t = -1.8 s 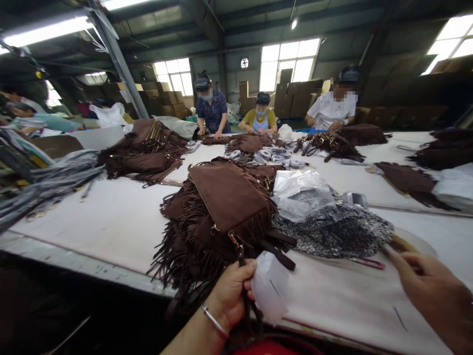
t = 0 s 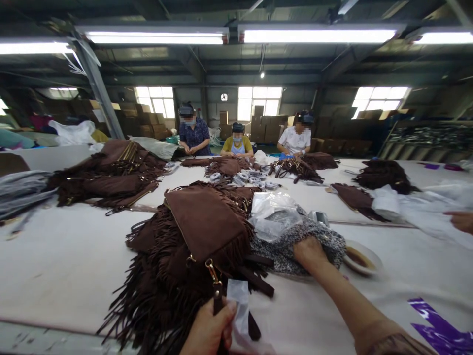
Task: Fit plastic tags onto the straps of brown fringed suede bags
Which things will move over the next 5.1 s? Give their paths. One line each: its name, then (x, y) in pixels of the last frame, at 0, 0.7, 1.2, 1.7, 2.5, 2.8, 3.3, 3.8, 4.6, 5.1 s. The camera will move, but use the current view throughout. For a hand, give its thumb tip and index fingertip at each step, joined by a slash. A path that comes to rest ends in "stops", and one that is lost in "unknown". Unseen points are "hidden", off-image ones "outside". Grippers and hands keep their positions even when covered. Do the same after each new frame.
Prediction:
long translucent plastic sleeve: (239, 311) (238, 315) (253, 338) outside outside outside outside outside outside (241, 330)
left hand: (236, 301)/(230, 313) (236, 309)/(230, 317) (235, 346)/outside (235, 311)/(238, 307) (236, 309)/(238, 305) (236, 308)/(237, 304) (239, 324)/(241, 323) (242, 319)/(244, 318) (210, 277)/(219, 281) (217, 279)/(223, 277)

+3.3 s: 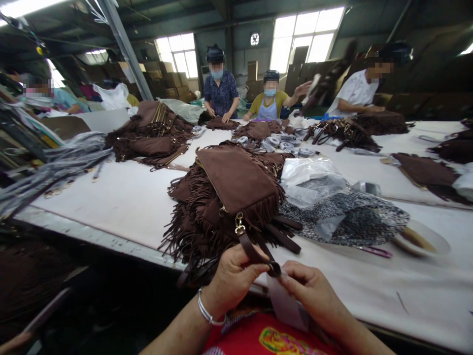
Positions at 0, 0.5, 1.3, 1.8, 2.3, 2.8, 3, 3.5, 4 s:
long translucent plastic sleeve: (286, 301) (283, 303) (282, 294) (268, 270) (255, 282) (262, 277) (259, 276) (255, 256) (253, 266)
left hand: (270, 265)/(271, 265) (272, 262)/(273, 262) (241, 225)/(249, 230) (248, 228)/(253, 227) (245, 229)/(252, 229) (242, 229)/(247, 228) (234, 221)/(239, 224) (234, 224)/(241, 226) (248, 241)/(250, 248)
right hand: (279, 277)/(280, 287) (277, 278)/(271, 271) (274, 275)/(282, 291) (255, 236)/(256, 247) (253, 257)/(250, 248) (250, 241)/(247, 247) (249, 242)/(247, 247) (244, 220)/(243, 226) (242, 224)/(237, 213)

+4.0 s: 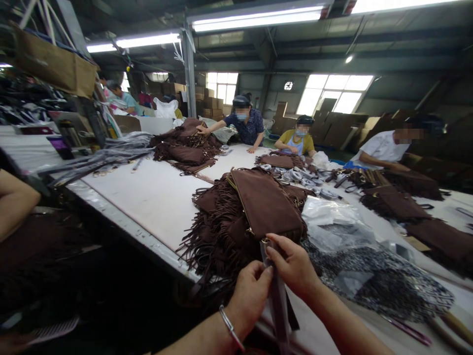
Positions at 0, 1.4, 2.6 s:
long translucent plastic sleeve: (278, 296) (258, 282) (259, 277)
left hand: (276, 268)/(274, 276) (266, 276)/(266, 281) (262, 273)/(264, 290)
right hand: (271, 249)/(266, 237) (270, 243)/(271, 247) (281, 277)/(271, 266)

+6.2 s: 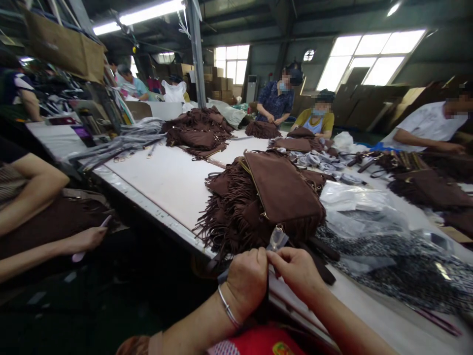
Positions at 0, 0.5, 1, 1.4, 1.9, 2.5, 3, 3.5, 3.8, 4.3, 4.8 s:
brown fringed suede bag: (283, 189) (282, 187) (285, 189) (287, 189) (288, 191) (287, 190) (290, 187) (292, 190) (295, 185) stops
long translucent plastic sleeve: (273, 248) (274, 249) (278, 256) (273, 280) (277, 266) (305, 277) (324, 245) (339, 259) stops
left hand: (261, 260)/(264, 263) (266, 263)/(267, 267) (274, 263)/(277, 275) (272, 260)/(275, 271) (277, 263)/(272, 281) (274, 248)/(275, 249) (291, 226)/(291, 230) (300, 233)/(301, 245) (298, 232)/(299, 241) (296, 233)/(292, 237) (299, 235)/(296, 244)
right hand: (268, 251)/(276, 272) (273, 255)/(279, 270) (280, 261)/(276, 268) (278, 256)/(282, 270) (281, 253)/(276, 260) (294, 251)/(293, 267) (325, 240)/(318, 238) (300, 248)/(291, 250) (293, 257)/(287, 265) (323, 232)/(292, 242) (307, 235)/(291, 244)

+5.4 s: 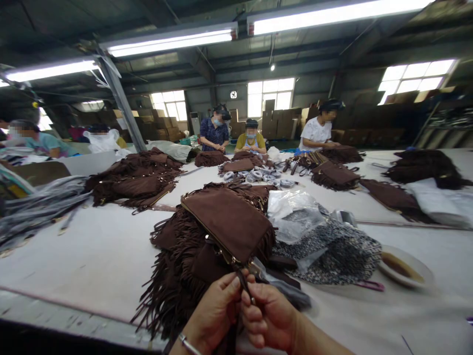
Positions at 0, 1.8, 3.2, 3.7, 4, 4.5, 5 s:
small translucent plastic sleeve: hidden hidden (257, 315) (251, 312) (247, 303) (232, 293) (227, 290)
left hand: (243, 277)/(251, 275) (244, 278)/(246, 280) (242, 274)/(244, 274) (245, 276)/(247, 277) (245, 279)/(247, 281) (228, 296)/(234, 298) (222, 277)/(227, 282)
right hand: (248, 284)/(246, 301) (284, 223)/(287, 224) (260, 310)/(264, 323) (255, 310)/(257, 321) (250, 302)/(250, 310) (232, 278)/(233, 289) (232, 279)/(239, 298)

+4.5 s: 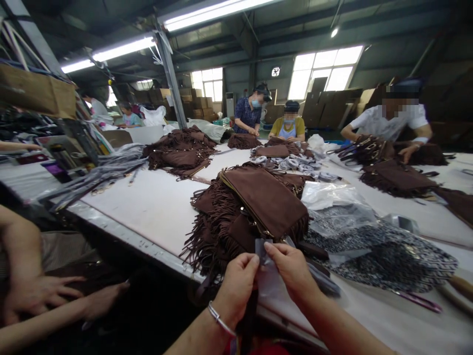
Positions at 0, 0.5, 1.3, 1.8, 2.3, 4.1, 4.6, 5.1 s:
small translucent plastic sleeve: (263, 256) (259, 253) (263, 240) (253, 242) (255, 241) (266, 241) stops
roll of clear tape: (460, 296) (460, 296) (460, 296) hidden hidden hidden outside outside
left hand: (261, 257)/(263, 261) (256, 241)/(259, 247) (267, 238)/(263, 244) (259, 239)/(263, 243) (257, 242)/(262, 241) (271, 243)/(268, 255) unknown
right hand: (266, 244)/(264, 254) (266, 246)/(270, 262) (282, 250)/(275, 239) (266, 242)/(260, 244) (262, 238)/(263, 245) unknown

